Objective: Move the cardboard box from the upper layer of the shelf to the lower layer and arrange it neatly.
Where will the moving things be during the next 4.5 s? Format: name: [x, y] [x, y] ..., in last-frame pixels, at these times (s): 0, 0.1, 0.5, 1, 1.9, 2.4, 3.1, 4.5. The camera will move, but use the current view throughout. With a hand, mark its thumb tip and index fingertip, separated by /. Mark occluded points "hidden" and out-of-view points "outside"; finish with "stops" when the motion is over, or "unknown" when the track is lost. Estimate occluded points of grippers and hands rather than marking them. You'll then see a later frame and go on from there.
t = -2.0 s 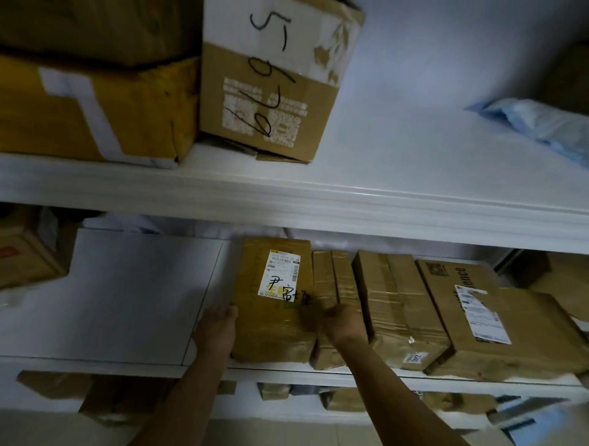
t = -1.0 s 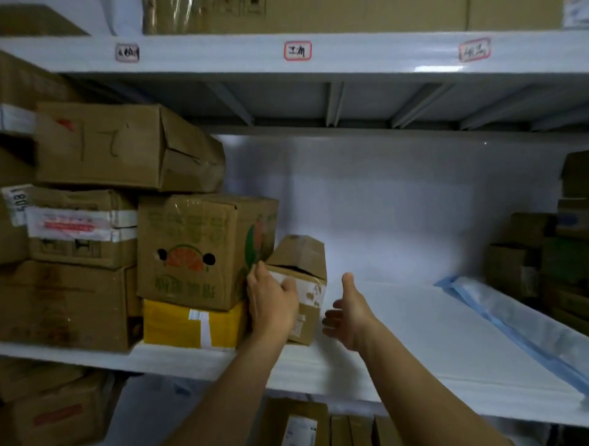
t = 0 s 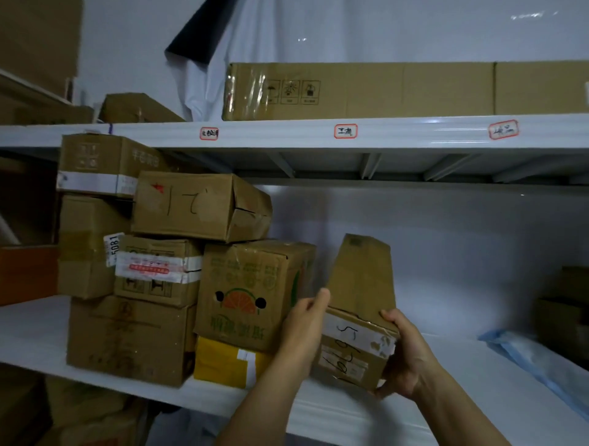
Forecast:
long narrow box marked 5-679: [357, 311] [364, 308] [424, 380] outside outside outside outside hidden
left hand: [329, 287]/[330, 299] [343, 289]/[343, 308] outside/[424, 432] outside outside outside outside [268, 315]/[263, 315]
right hand: [372, 317]/[355, 337] [384, 333]/[369, 345] outside outside outside outside outside [336, 298]/[332, 292]

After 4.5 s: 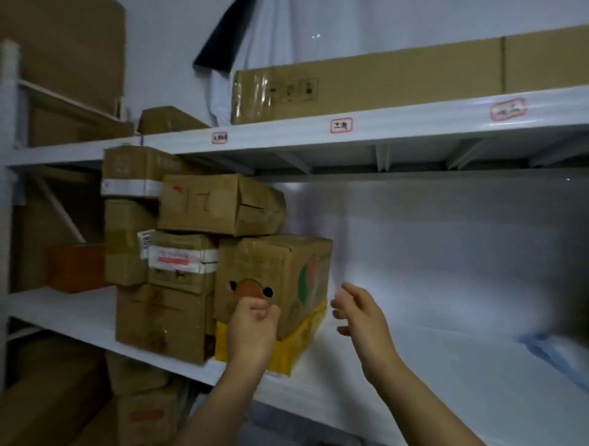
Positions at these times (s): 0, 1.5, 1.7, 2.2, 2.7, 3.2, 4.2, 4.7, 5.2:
brown box with white tape strip: [143, 173] [116, 171] [121, 172] [116, 176] [160, 184] [186, 197] outside outside outside
brown box with red mark and handwritten 12: [221, 205] [217, 205] [229, 206] [232, 206] [273, 210] [314, 217] outside hidden outside
left hand: [273, 304]/[269, 304] [175, 195]/[175, 144] [186, 196]/[185, 146] [171, 202]/[174, 141] [212, 211]/[210, 149] [232, 226]/[235, 169] outside/[550, 311] outside outside
right hand: [336, 290]/[334, 284] [220, 231]/[196, 179] [229, 233]/[206, 182] [236, 234]/[214, 182] [270, 239]/[255, 185] [299, 246]/[287, 188] outside outside outside

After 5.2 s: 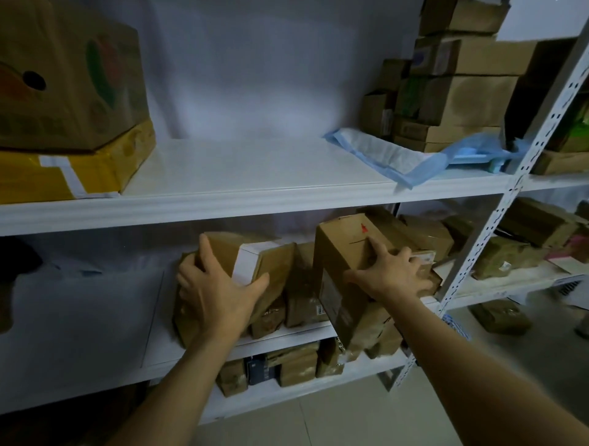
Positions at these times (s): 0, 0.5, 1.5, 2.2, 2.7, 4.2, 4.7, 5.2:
brown box with white tape strip: [247, 271] [278, 257] [316, 254] [319, 258] stops
brown box with red mark and handwritten 12: [354, 276] [347, 240] [363, 247] [370, 248] stops
box with grapefruit print: [64, 74] [64, 74] [64, 74] [64, 74] [64, 74] [105, 98] [147, 102] [200, 160]
left hand: [269, 273]/[204, 230] [303, 286]/[276, 238] [323, 253]/[289, 249] [314, 253]/[307, 259] [222, 214]/[234, 229] outside outside/[38, 31] [78, 71]/[127, 102]
right hand: [342, 272]/[373, 234] [352, 269]/[366, 219] [381, 240]/[390, 229] [378, 243]/[382, 236] [245, 230]/[259, 241] [145, 4]/[119, 66] [213, 66]/[182, 77] [252, 118]/[227, 131]

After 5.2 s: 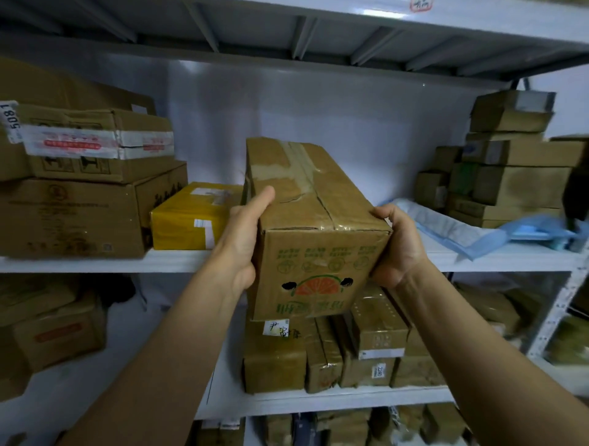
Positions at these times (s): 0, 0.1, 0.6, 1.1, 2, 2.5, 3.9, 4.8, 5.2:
brown box with handwritten white shipping label: [274, 354] [274, 354] [274, 354] [274, 354] [274, 354] [274, 354] [253, 333] [256, 332] [253, 337]
box with grapefruit print: [311, 230] [319, 259] [336, 362] [299, 393] [320, 316] [322, 318] [320, 323] [315, 320] [303, 321]
left hand: [278, 186]/[296, 201] [282, 218]/[288, 229] [303, 378]/[297, 354] [269, 365]/[272, 372] [295, 296]/[295, 296] [293, 301]/[297, 301] [271, 302]/[257, 309] [264, 344]/[241, 336] [231, 304]/[235, 307]
right hand: [368, 212]/[345, 216] [371, 226]/[352, 235] [368, 390]/[364, 354] [318, 379]/[329, 385] [338, 288]/[343, 283] [334, 284]/[330, 286] [337, 298]/[337, 288] [335, 291]/[334, 287] [270, 275]/[278, 293]

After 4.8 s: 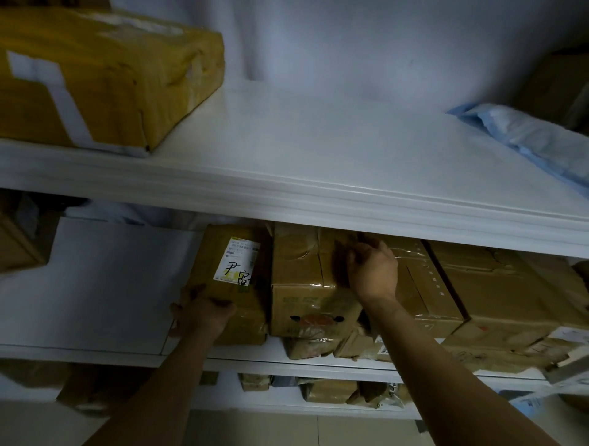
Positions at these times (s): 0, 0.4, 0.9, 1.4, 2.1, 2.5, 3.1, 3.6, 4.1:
box with grapefruit print: [315, 283] [285, 289] stops
yellow taped box: [106, 81] [106, 81] [106, 81] [134, 75] [187, 104] [197, 138] [122, 391] [85, 376] [128, 304]
left hand: [235, 304]/[206, 287] [172, 256]/[178, 262] outside [9, 20]/outside [13, 7]/[23, 49] outside/[52, 130] outside outside [69, 326]/[67, 318]
right hand: [352, 251]/[353, 242] [236, 222]/[246, 260] [164, 59]/[151, 91] [120, 18]/[171, 104] [204, 55]/[230, 129] [187, 181]/[212, 207] outside outside [114, 330]/[145, 339]

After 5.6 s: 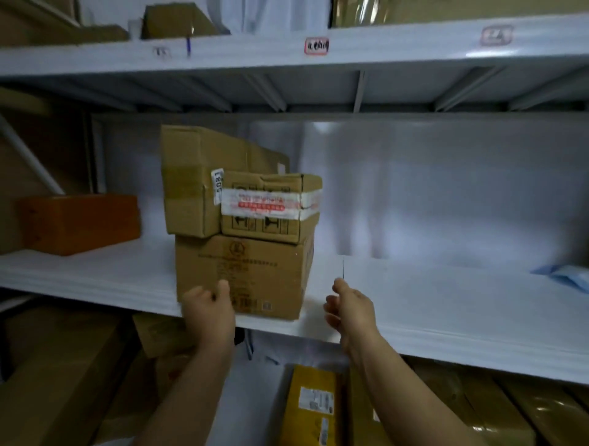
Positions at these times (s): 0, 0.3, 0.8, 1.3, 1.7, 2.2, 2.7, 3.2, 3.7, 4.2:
long box labeled 5081: [204, 177] [206, 171] [215, 176] [261, 184] [343, 193] [430, 311] [484, 431] outside outside outside
small box with red-printed white tape: [270, 206] [270, 206] [272, 209] [349, 211] [492, 260] outside outside outside outside outside
left hand: [223, 283]/[223, 293] [220, 200]/[159, 192] [232, 195]/[182, 181] [279, 200]/[222, 185] [374, 205]/[305, 211] [463, 349]/[410, 356] outside outside unknown
right hand: [335, 283]/[325, 298] [328, 178]/[329, 215] [305, 170]/[303, 215] [386, 187]/[369, 218] [545, 231]/[512, 266] outside outside outside outside outside

